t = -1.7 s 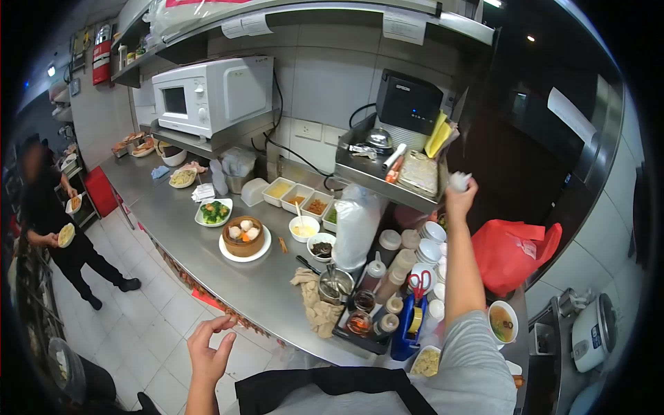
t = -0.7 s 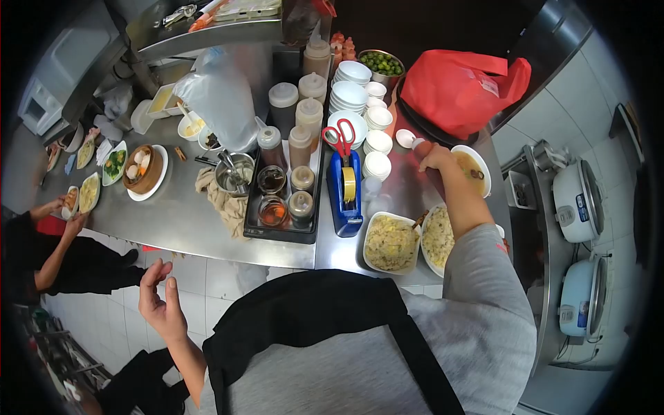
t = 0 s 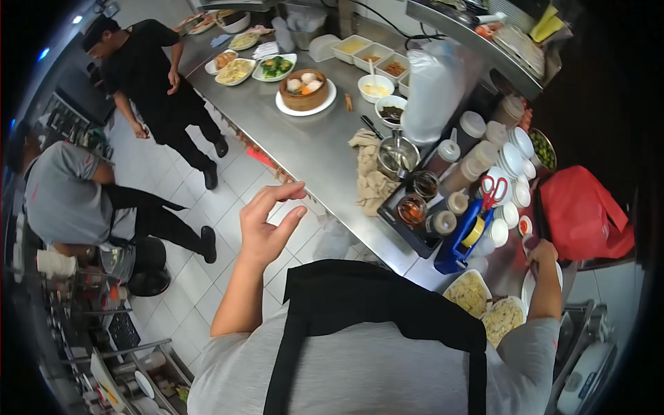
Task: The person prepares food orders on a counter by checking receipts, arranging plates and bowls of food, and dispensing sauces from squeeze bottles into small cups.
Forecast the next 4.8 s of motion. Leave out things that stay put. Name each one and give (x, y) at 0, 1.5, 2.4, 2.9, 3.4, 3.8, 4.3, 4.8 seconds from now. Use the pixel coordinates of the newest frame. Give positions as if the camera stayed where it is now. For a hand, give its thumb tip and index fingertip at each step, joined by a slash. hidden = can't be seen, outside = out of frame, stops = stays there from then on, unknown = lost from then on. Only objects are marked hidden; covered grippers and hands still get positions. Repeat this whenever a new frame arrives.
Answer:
red sauce squeeze bottle: (533, 251) (563, 239) (494, 98) (508, 123) stops
dark sauce squeeze bottle: (468, 132) (468, 132) (468, 132) (468, 132) (468, 132) (468, 132) (467, 134) (563, 206)
small white cup for dark sauce: hidden hidden hidden (512, 214) (525, 231) (516, 242) stops
left hand: (301, 209)/(297, 186) (313, 201)/(310, 176) (283, 223)/(274, 202) (316, 222)/(311, 199) (320, 234)/(317, 212) (322, 234)/(319, 212) (300, 227)/(296, 208) (321, 218)/(320, 198)
right hand: (530, 265)/(542, 245) (569, 225)/(569, 218) (481, 106)/(495, 92) (517, 216)/(522, 221) (529, 234)/(532, 236) (542, 198)/(542, 199) (463, 132)/(472, 113) (570, 207)/(588, 190)

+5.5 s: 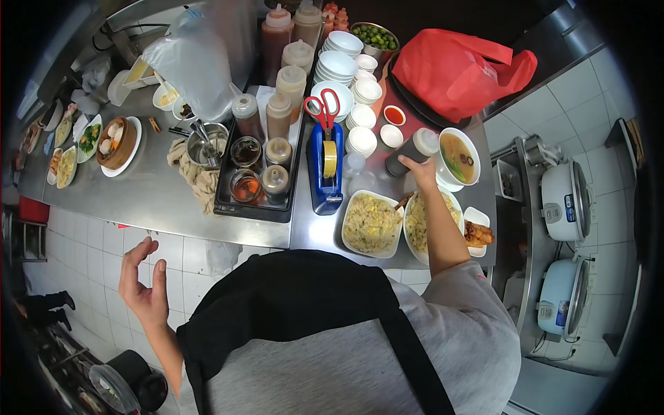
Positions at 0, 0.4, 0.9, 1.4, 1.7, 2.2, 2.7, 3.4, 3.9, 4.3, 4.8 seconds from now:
dark sauce squeeze bottle: (411, 153) (417, 154) (415, 145) (418, 148) (417, 147) (427, 149) (285, 33) (264, 70) stops
small white cup for red sauce: (394, 115) (394, 115) (394, 115) (394, 115) (394, 115) (394, 115) (394, 115) (394, 115) (394, 115) (384, 94) (386, 93)
left hand: (162, 259)/(148, 243) (158, 258)/(146, 242) (154, 260)/(141, 243) (153, 258)/(141, 242) (153, 258)/(140, 243) (152, 260)/(139, 244) (150, 271)/(137, 255) (157, 193)/(140, 196) stops
right hand: (401, 159)/(414, 142) (410, 163)/(426, 144) (420, 165)/(426, 147) (426, 164)/(429, 149) (425, 164)/(428, 150) (418, 150)/(423, 140) (281, 26)/(299, 4) (390, 50)/(388, 50) (412, 113)/(406, 116) (400, 95)/(392, 98) (389, 152)/(400, 120)

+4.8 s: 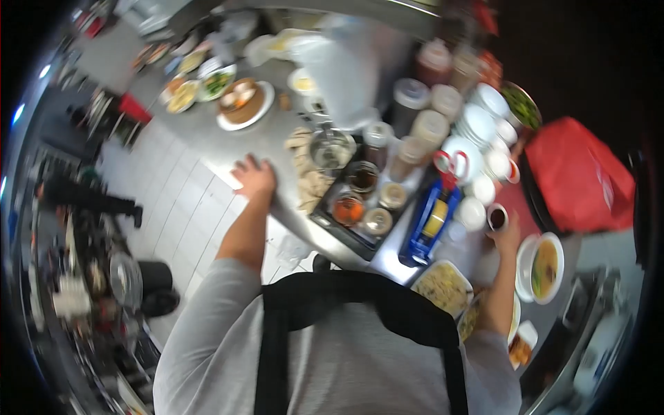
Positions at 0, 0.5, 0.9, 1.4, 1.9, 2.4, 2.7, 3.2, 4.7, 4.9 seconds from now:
small white cup for dark sauce: (497, 217) (500, 189) stops
bamboo dumpling steamer on white plate: (243, 103) (243, 103) (243, 103) (243, 103) (243, 103) (243, 103) (243, 103) (243, 118) (214, 186) (232, 227)
left hand: (265, 162)/(248, 157) (263, 163)/(245, 157) (261, 164)/(243, 159) (233, 149)/(222, 142) (223, 134)/(214, 126) (220, 125)/(217, 123) (221, 120)/(216, 121) (223, 137)/(215, 138) (173, 175)/(193, 158) (179, 217)/(202, 195)
right hand: (489, 234)/(514, 207) (491, 200)/(513, 178) (515, 202)/(531, 173) (562, 256)/(598, 245) (262, 213)/(259, 207) (255, 215)/(253, 204) (255, 215)/(253, 205) (262, 214)/(265, 199) (236, 196)/(259, 181) (279, 244)/(275, 228)

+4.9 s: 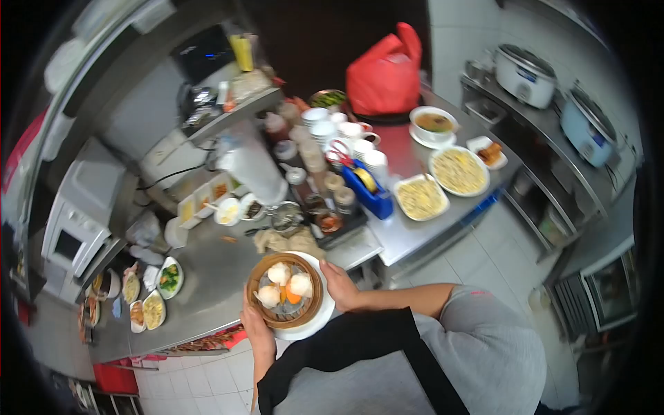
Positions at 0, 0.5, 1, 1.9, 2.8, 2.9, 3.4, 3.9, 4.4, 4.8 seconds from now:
bamboo dumpling steamer on white plate: (287, 292) (480, 238) (545, 198) (523, 134) (493, 106) (487, 102) (421, 124) (409, 151) stops
white soup bowl on saucer: (434, 124) (434, 124) (434, 124) (437, 117) (440, 109) stops
small white dish of spring rolls: (489, 154) (489, 154) (489, 154) (489, 154) (489, 154) (489, 154) (489, 154) (489, 154) (487, 151) (468, 143)
left hand: (249, 304)/(249, 287) (441, 231)/(433, 219) (412, 140)/(415, 143) (430, 141)/(430, 143) (430, 122)/(431, 125) (431, 117)/(430, 118) (447, 208)/(444, 211) (440, 212)/(431, 217) (471, 190)/(460, 194) (479, 201)/(463, 203)
right hand: (322, 261)/(309, 264) (505, 234)/(492, 231) (563, 209)/(558, 204) (537, 136)/(532, 134) (501, 106)/(494, 106) (492, 103)/(485, 103) (423, 118)/(415, 122) (407, 139)/(402, 141) (504, 146)/(497, 149) (483, 142)/(477, 140)

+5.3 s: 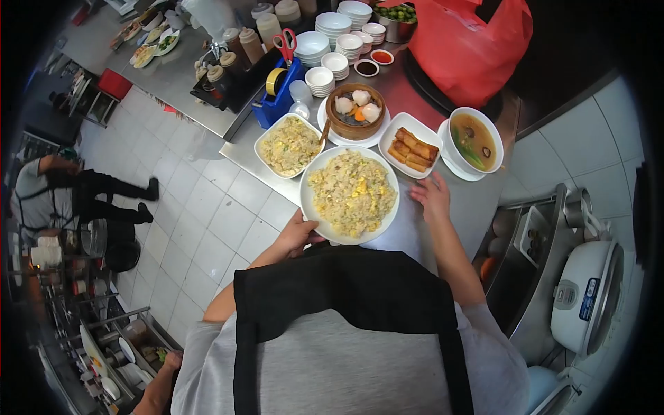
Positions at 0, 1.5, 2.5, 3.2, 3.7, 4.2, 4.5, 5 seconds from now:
large round plate of fried rice: (350, 194) hidden (332, 175) stops
clear squeeze bottle of brown oil: hidden (232, 31) (388, 107) (399, 123) (223, 19) (237, 43) stops
left hand: (318, 222)/(315, 206) (159, 128)/(162, 126) (189, 92)/(176, 92) (189, 92)/(177, 92) (187, 93)/(175, 92) (172, 93)/(164, 82) (169, 80)/(162, 72) (168, 80)/(161, 73)
right hand: (426, 178)/(430, 172) (217, 33)/(227, 16) (364, 115)/(381, 99) (369, 118)/(388, 106) (203, 30)/(211, 7) (220, 46)/(229, 31) (163, 34)/(164, 27) outside

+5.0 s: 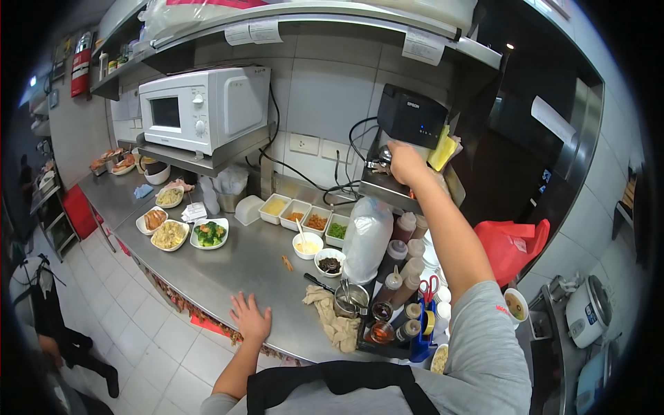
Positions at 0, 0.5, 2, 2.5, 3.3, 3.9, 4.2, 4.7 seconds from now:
white paper receipt: (423, 48) (423, 48) (339, 98) (267, 299) (265, 296) (265, 297) (270, 163) (436, 50)
left hand: (268, 311)/(251, 295) (268, 311)/(250, 296) (263, 311)/(250, 299) (247, 303)/(247, 292) (251, 303)/(250, 295) (242, 301)/(233, 294) (224, 295)/(212, 283) (221, 295)/(210, 282)
right hand: (397, 159)/(391, 144) (405, 151)/(397, 138) (349, 107)/(351, 92) (274, 307)/(277, 294) (269, 306)/(275, 293) (271, 306)/(273, 292) (301, 173)/(280, 161) (443, 50)/(442, 36)

